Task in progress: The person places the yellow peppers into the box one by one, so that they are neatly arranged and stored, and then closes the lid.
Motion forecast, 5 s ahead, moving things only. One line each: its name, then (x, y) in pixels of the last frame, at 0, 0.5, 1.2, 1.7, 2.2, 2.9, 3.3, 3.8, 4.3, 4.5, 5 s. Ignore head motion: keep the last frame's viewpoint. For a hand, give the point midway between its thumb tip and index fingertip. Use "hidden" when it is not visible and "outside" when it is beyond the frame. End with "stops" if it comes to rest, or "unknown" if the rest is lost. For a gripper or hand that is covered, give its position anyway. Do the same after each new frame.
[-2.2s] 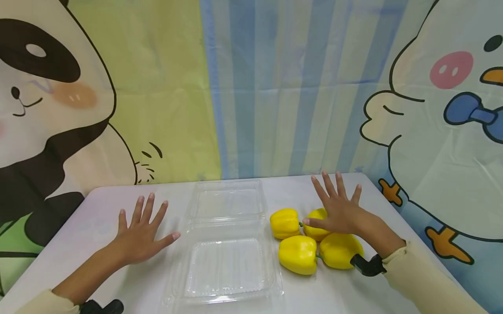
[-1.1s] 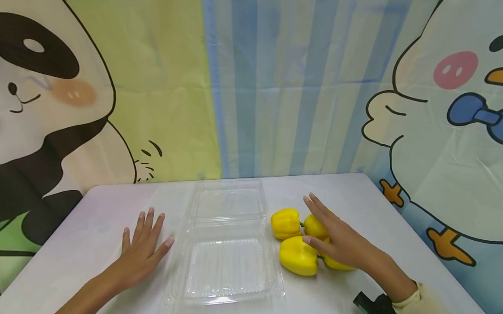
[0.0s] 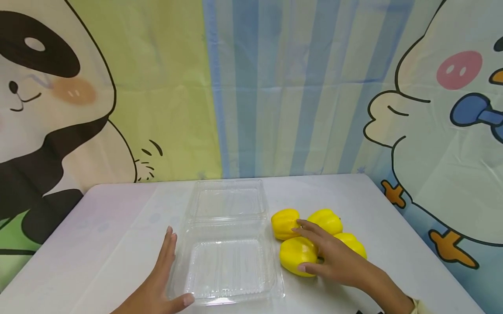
yellow bell pepper: (299, 256) (299, 257) (299, 256) (298, 255) (298, 255) (298, 255) (298, 255) (296, 255) (294, 253) (295, 252) (300, 244)

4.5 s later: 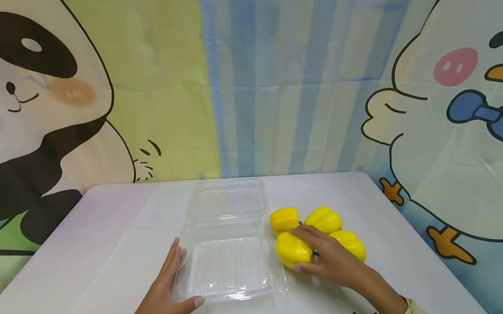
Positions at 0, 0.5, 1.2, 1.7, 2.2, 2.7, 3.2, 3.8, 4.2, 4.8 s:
yellow bell pepper: (294, 249) (298, 242) (295, 236) (283, 237) (265, 243) (250, 245) (235, 252) (216, 264) (203, 271) (197, 276)
right hand: (289, 250) (294, 242) (293, 237) (281, 238) (263, 244) (247, 246) (232, 253) (211, 265) (199, 273) (193, 278)

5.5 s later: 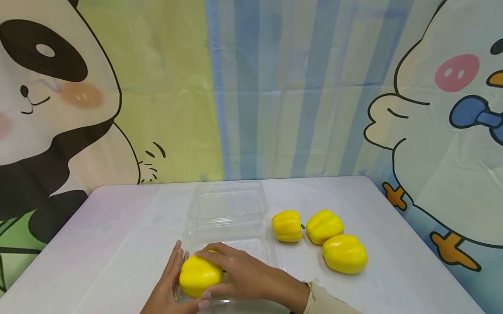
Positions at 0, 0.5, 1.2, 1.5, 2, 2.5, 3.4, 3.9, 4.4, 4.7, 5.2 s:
right hand: (196, 276) (199, 272) (198, 275) (198, 278) (198, 275) (200, 275) (214, 257) (225, 248) (240, 234) (251, 224) (266, 211)

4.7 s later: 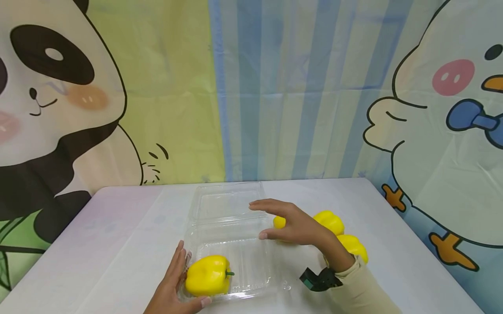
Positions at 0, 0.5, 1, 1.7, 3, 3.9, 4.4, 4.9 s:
yellow bell pepper: (281, 223) (281, 223) (281, 223) (281, 223) (288, 226) (289, 215) (288, 212) (285, 213)
right hand: (253, 223) (268, 211) (278, 205) (280, 213) (282, 224) (283, 212) (282, 209) (278, 210)

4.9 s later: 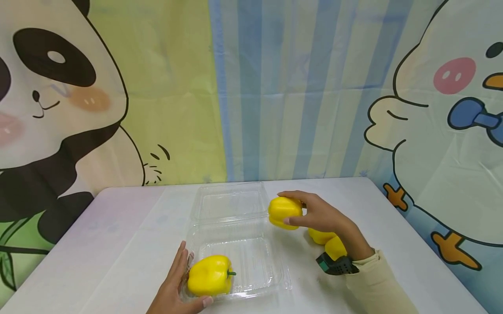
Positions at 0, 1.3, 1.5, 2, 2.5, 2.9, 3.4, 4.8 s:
yellow bell pepper: (285, 213) (262, 234) (260, 239) (256, 250) (256, 260) (256, 266) (255, 269) (253, 271)
right hand: (279, 210) (257, 231) (254, 237) (251, 248) (250, 260) (249, 268) (249, 272) (244, 270)

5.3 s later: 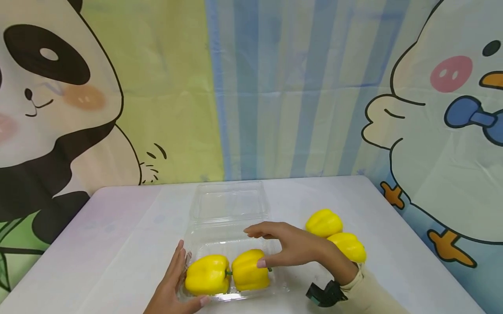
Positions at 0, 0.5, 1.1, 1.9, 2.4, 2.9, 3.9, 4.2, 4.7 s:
yellow bell pepper: (348, 247) (348, 247) (348, 247) (348, 247) (348, 247) (348, 247) (345, 252) (345, 254) (336, 255)
right hand: (249, 249) (277, 245) (291, 246) (327, 242) (344, 237) (343, 239) (340, 247) (341, 249) (330, 250)

